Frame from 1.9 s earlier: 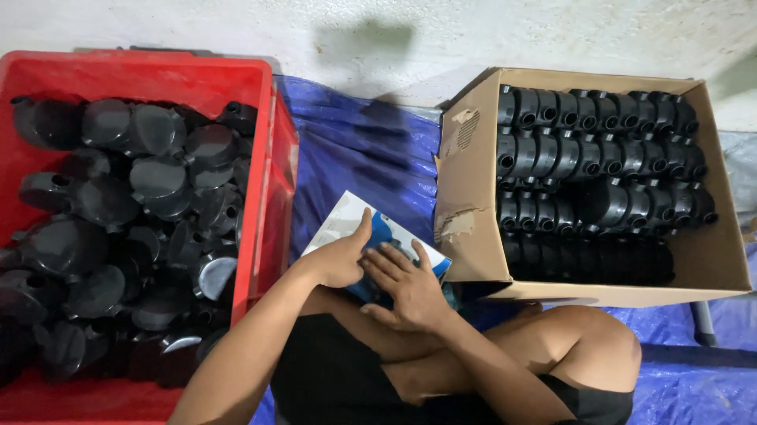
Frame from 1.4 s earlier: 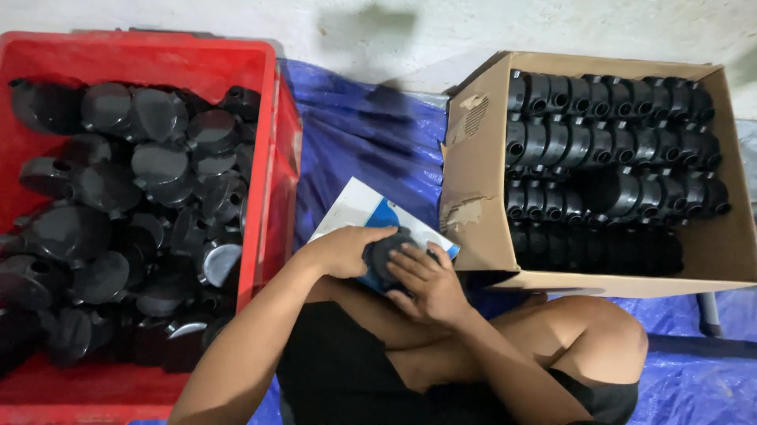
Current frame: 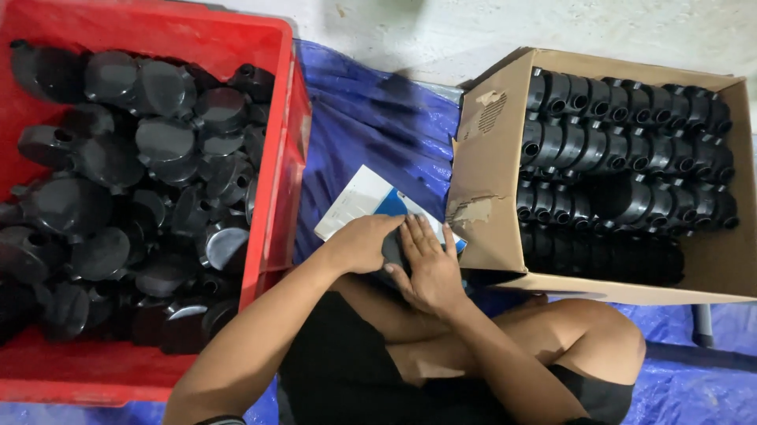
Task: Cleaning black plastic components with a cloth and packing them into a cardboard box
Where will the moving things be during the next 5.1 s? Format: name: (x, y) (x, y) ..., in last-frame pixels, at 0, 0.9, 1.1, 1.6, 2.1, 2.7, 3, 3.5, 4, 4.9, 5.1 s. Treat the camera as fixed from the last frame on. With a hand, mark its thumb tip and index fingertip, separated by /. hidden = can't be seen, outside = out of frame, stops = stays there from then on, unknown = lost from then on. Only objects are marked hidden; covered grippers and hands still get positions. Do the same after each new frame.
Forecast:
left hand: (394, 271)/(409, 221) (387, 261)/(407, 204) (381, 260)/(404, 203) (383, 262)/(409, 213) (389, 278)/(413, 226) (395, 271)/(405, 219) (398, 276)/(398, 222) (392, 276)/(409, 226) (394, 274)/(410, 218) (387, 273)/(408, 221) (388, 273)/(407, 222)
right hand: (385, 268)/(402, 226) (382, 277)/(401, 229) (375, 283)/(389, 231) (377, 285)/(390, 236) (397, 294)/(411, 247) (393, 300)/(398, 258) (390, 307)/(398, 258) (392, 303)/(397, 259) (392, 298)/(398, 255) (400, 279)/(405, 240) (386, 289)/(398, 244)

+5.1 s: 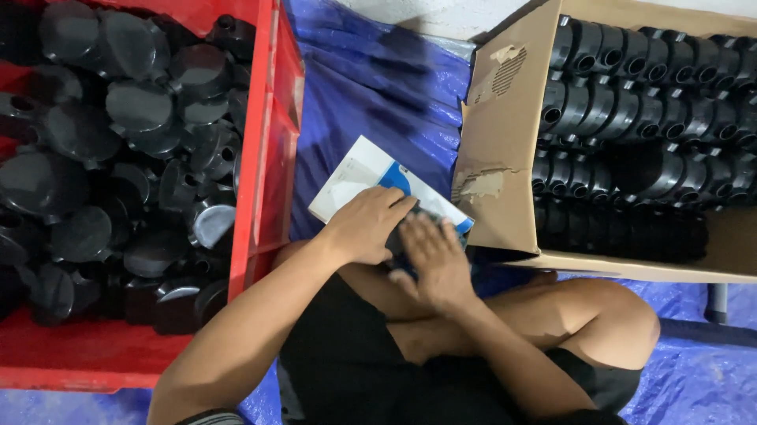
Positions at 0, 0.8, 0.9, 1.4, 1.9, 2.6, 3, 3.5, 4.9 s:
dark teal cloth: (438, 236) (451, 244) (452, 244) (438, 236) (441, 236) (434, 228) (438, 237) (431, 224) (430, 235)
right hand: (387, 273)/(400, 225) (383, 282)/(391, 237) (390, 277)/(397, 236) (406, 255)/(414, 215) (410, 255)/(418, 212) (421, 245)/(419, 220) (444, 244)/(437, 210) (403, 249)/(400, 222) (392, 261)/(394, 230)

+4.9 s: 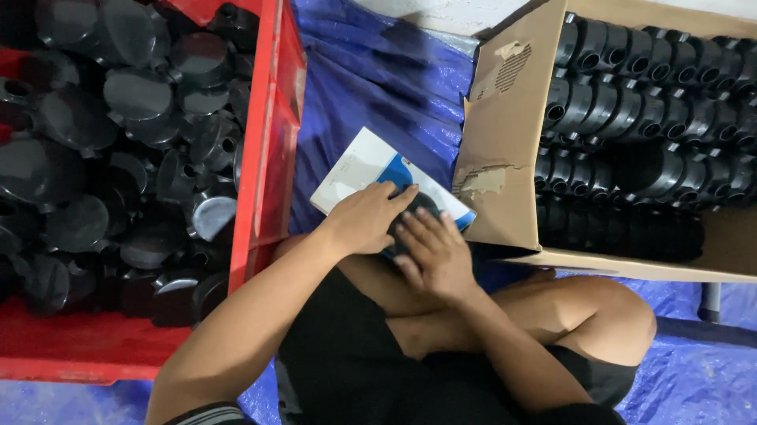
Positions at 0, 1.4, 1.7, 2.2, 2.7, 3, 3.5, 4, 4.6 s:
dark teal cloth: (432, 233) (435, 236) (433, 234) (433, 228) (433, 226) (431, 231) (435, 220) (439, 222) (428, 217)
left hand: (390, 237)/(413, 189) (394, 242)/(412, 198) (390, 245)/(415, 200) (390, 244)/(416, 198) (394, 246)/(412, 197) (392, 245)/(407, 197) (399, 245)/(419, 197) (400, 253)/(419, 197) (388, 243)/(427, 181)
right hand: (394, 257)/(397, 227) (415, 233)/(418, 218) (406, 246)/(406, 230) (414, 234)/(415, 221) (412, 238)/(414, 212) (392, 263)/(396, 232) (420, 245)/(411, 218) (415, 234)/(416, 207) (393, 263)/(389, 232)

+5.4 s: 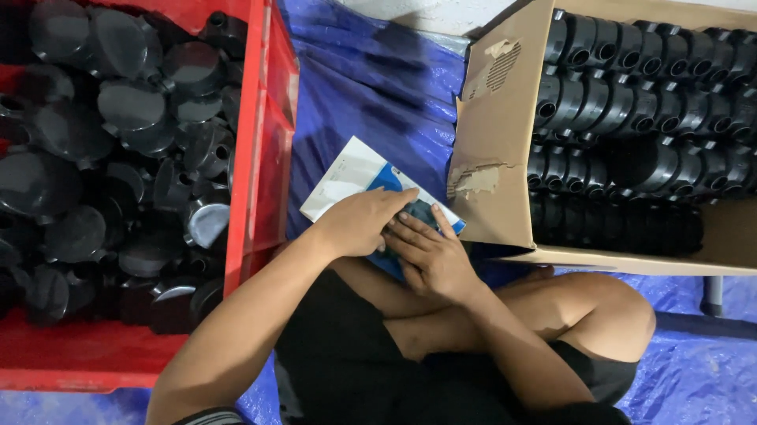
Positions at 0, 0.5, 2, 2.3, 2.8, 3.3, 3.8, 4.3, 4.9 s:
round black plastic component: (395, 227) (403, 226) (412, 228) (411, 224) (418, 227) (418, 222) (419, 216) (424, 219) (426, 220)
dark teal cloth: (423, 222) (435, 235) (427, 222) (432, 234) (434, 236) (432, 242) (433, 219) (437, 225) (440, 219)
left hand: (380, 244)/(416, 192) (388, 241)/(415, 196) (387, 220)/(424, 203) (406, 233)/(425, 191) (412, 233)/(422, 199) (409, 231)/(422, 193) (415, 223)/(418, 188) stops
right hand: (399, 257)/(385, 236) (426, 234)/(423, 211) (412, 242)/(408, 226) (431, 229)/(427, 212) (440, 221)/(435, 206) (435, 213)/(426, 199) (428, 223)/(431, 209) (438, 223)/(435, 213) (427, 233)/(424, 228)

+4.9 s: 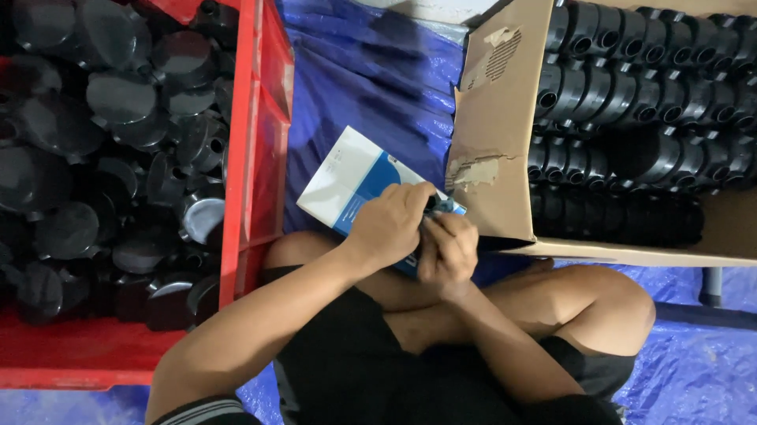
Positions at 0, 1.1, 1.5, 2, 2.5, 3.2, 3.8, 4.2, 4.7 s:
round black plastic component: (426, 213) (426, 215) (417, 211) (419, 217) (424, 215) (417, 217) (415, 211) (420, 214) (410, 211)
dark teal cloth: (440, 211) (438, 235) (435, 238) (436, 235) (436, 235) (435, 241) (428, 229) stops
left hand: (416, 213)/(428, 191) (427, 222)/(431, 192) (419, 233)/(428, 178) (421, 247)/(423, 194) (410, 229)/(418, 204) (415, 245)/(414, 197) (410, 233)/(417, 189) (406, 231)/(425, 196) (416, 240)/(419, 191)
right hand: (427, 226)/(424, 220) (444, 213)/(443, 212) (439, 217)/(436, 217) (434, 215)/(434, 215) (430, 217)/(427, 217) (440, 218)/(437, 213) (424, 228)/(414, 228) (420, 225)/(410, 218) (423, 223)/(418, 223)

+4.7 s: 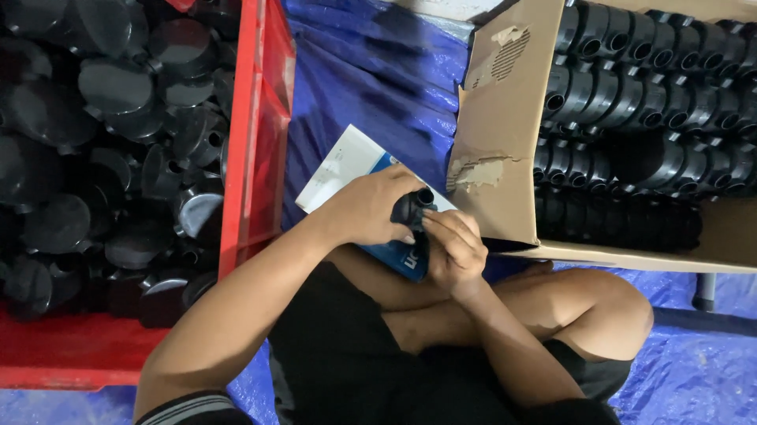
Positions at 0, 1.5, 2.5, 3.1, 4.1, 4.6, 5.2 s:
dark teal cloth: (432, 228) (427, 213) (425, 233) (414, 232) (424, 225) (427, 221) (419, 229)
left hand: (418, 240)/(422, 190) (408, 239)/(438, 175) (404, 246)/(435, 181) (397, 241)/(437, 166) (405, 248)/(435, 182) (404, 246)/(432, 181) (405, 245)/(429, 177)
right hand: (426, 223)/(421, 223) (420, 230)/(413, 216) (407, 233)/(413, 203) (412, 240)/(400, 209) (425, 236)/(419, 210) (429, 236)/(424, 212) (423, 245)/(413, 224)

